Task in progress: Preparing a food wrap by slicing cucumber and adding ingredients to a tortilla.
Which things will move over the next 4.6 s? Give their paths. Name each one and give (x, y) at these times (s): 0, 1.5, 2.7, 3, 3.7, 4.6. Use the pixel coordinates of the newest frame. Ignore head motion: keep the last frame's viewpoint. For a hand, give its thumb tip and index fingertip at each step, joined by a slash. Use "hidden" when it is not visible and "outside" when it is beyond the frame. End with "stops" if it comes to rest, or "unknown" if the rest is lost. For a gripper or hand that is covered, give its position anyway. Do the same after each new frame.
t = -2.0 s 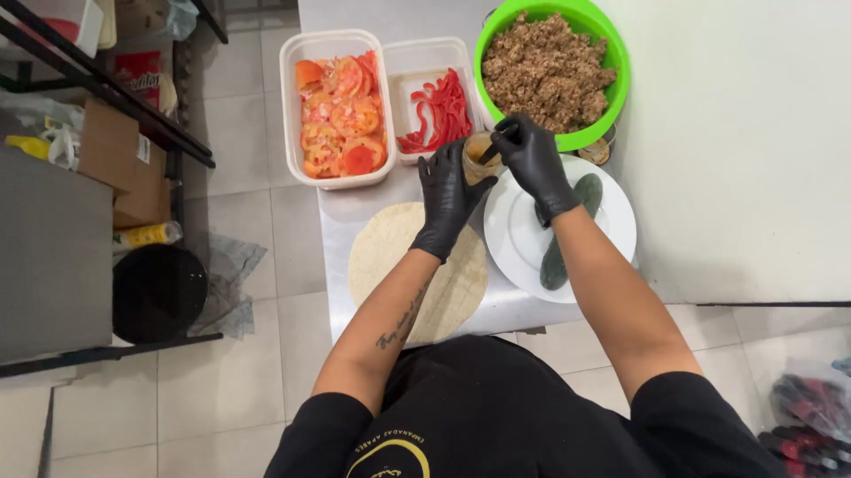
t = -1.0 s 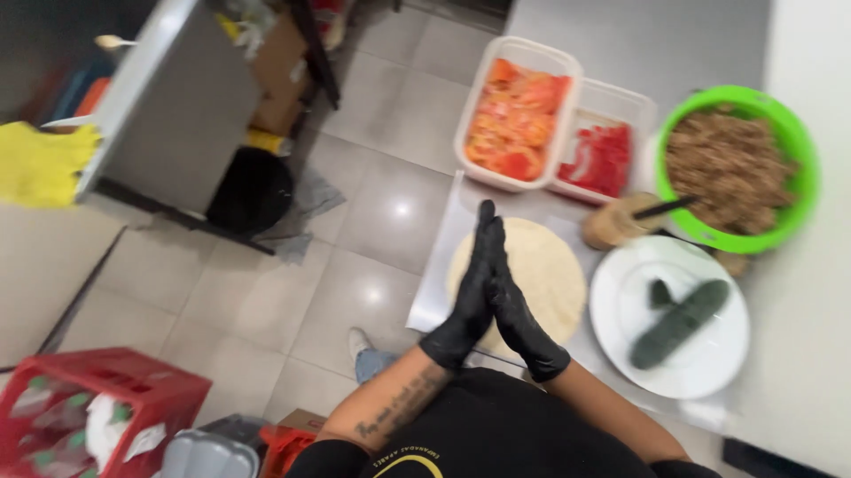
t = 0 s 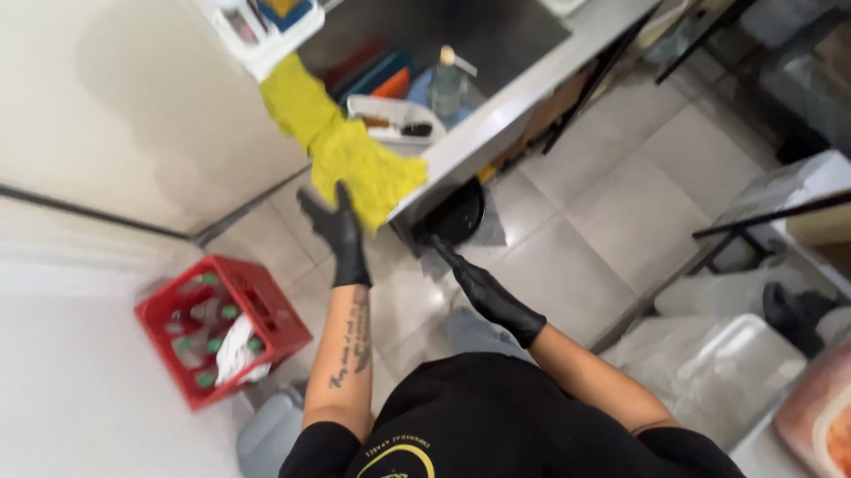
yellow cleaning cloth: (364, 173) outside outside outside outside outside
left hand: (339, 187)/(300, 192) outside outside outside outside outside
right hand: (456, 264)/(447, 235) outside outside outside outside outside

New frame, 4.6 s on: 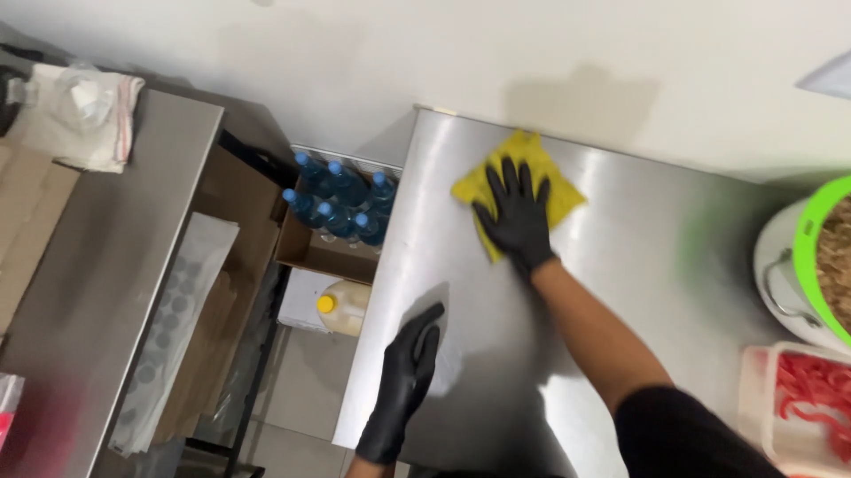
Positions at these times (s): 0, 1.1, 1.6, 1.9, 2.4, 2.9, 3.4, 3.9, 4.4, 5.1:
yellow cleaning cloth: (519, 190) (645, 157) (549, 351) (571, 243) (489, 286) (496, 128) (457, 288) (650, 343) (449, 369) outside
left hand: (435, 331)/(437, 308) (433, 300)/(428, 269) (442, 312)/(441, 281) (405, 328)/(402, 298) (372, 328)/(366, 298) (388, 347)/(387, 317) (418, 371)/(413, 345) outside (452, 422)/(393, 418) outside
right hand: (477, 206)/(491, 166) (618, 148)/(661, 132) (509, 363)/(540, 323) (561, 260)/(568, 224) (471, 286)/(478, 257) (447, 137)/(465, 103) (428, 366)/(413, 323) (643, 436)/(627, 392) (448, 372)/(419, 391) outside

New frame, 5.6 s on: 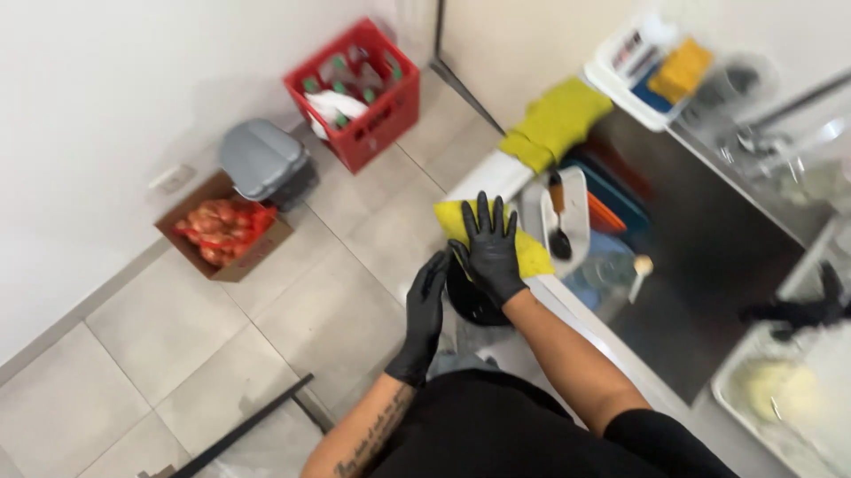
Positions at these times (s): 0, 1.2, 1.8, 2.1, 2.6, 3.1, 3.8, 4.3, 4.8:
yellow cleaning cloth: (495, 238) hidden outside stops
left hand: (440, 273)/(442, 254) outside outside outside outside outside outside outside outside
right hand: (452, 242)/(465, 202) outside outside outside outside outside outside outside unknown

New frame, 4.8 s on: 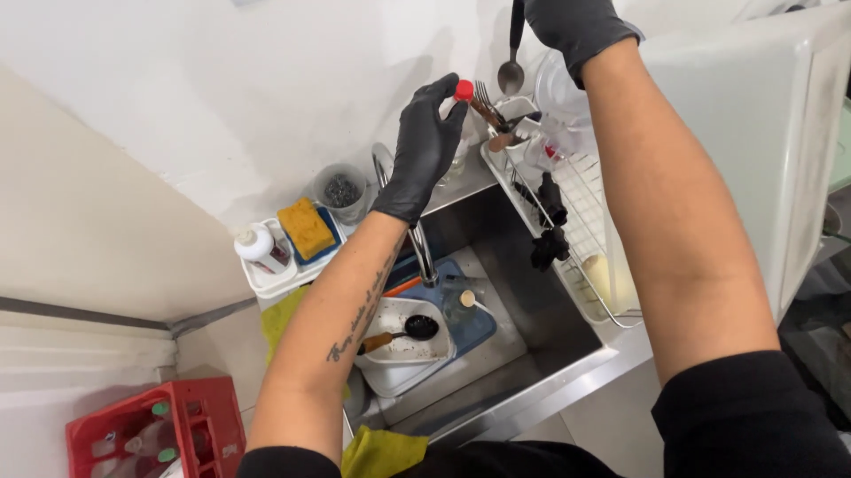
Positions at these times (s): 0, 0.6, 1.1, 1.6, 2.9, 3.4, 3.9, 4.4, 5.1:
dark-handled knife: hidden hidden (512, 90) hidden outside hidden outside outside outside
left hand: (462, 102)/(453, 77) (472, 127)/(469, 94) (472, 139)/(468, 102) (494, 179)/(493, 145) outside outside outside outside outside

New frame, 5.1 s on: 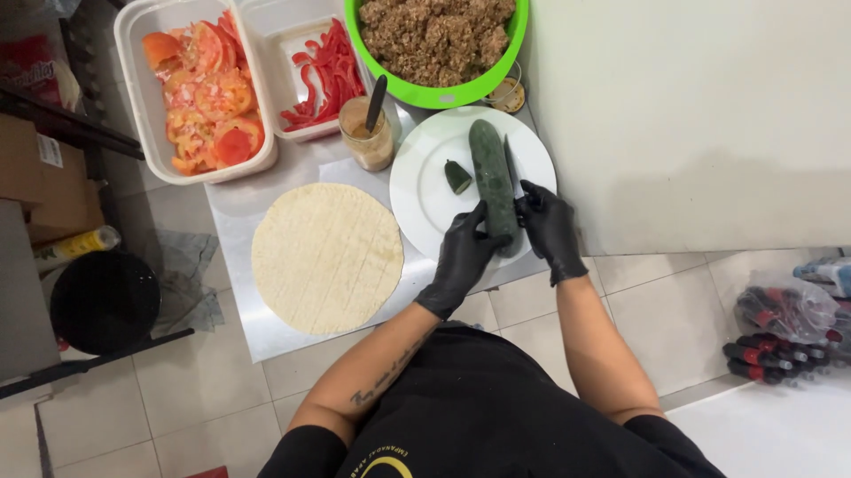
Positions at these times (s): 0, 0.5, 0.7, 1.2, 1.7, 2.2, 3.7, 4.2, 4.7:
dark-handled knife: (516, 183) (480, 207) (441, 218) (351, 204) (278, 285) (278, 285) (447, 262) (502, 228) (525, 227)
large cucumber: (493, 183) (513, 184) stops
small cucumber end piece: (457, 175) (457, 175) (457, 175) (457, 175) (457, 175) (457, 175) (464, 200) (486, 197) (488, 199)
glass jar of sauce: (367, 134) (367, 134) (367, 134) (367, 134) (388, 155) (398, 142) stops
black-handled sauce spoon: (376, 102) (376, 102) (376, 102) (376, 102) (393, 142) (413, 114) stops
left hand: (505, 240)/(484, 200) (473, 243)/(456, 204) (428, 255)/(413, 218) (351, 270)/(354, 256) (381, 203)/(337, 162) (286, 256)/(263, 247) (458, 198)/(461, 203) (481, 210)/(480, 191) (483, 210)/(487, 189)
right hand: (523, 202)/(522, 183) (513, 215)/(513, 191) (473, 237)/(475, 211) (449, 208)/(449, 188) (373, 138)/(384, 128) (355, 222)/(348, 205) (478, 270)/(488, 251) (507, 247)/(518, 232) (511, 265)/(513, 221)

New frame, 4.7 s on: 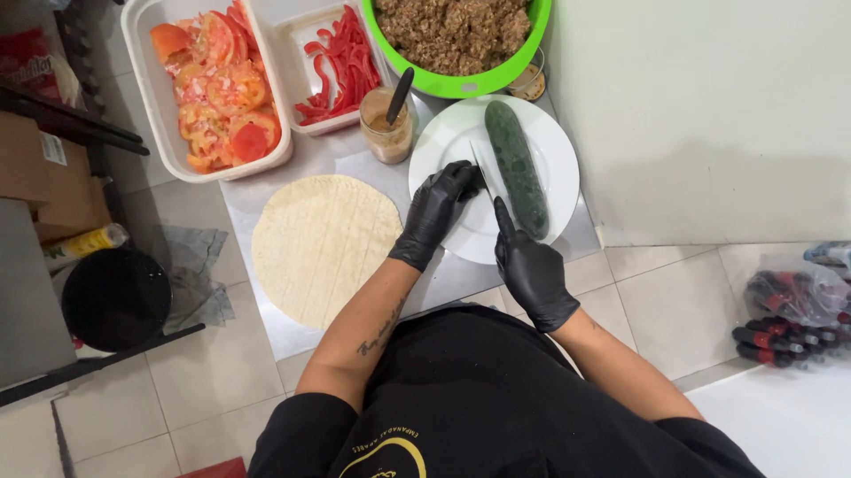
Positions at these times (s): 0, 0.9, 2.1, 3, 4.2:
dark-handled knife: (491, 194) (480, 187) (499, 214) (497, 199) (484, 200)
right hand: (501, 245)/(500, 199) (504, 234)/(497, 195) (513, 257)/(502, 218) (508, 247)/(501, 206) (496, 233)/(490, 198)

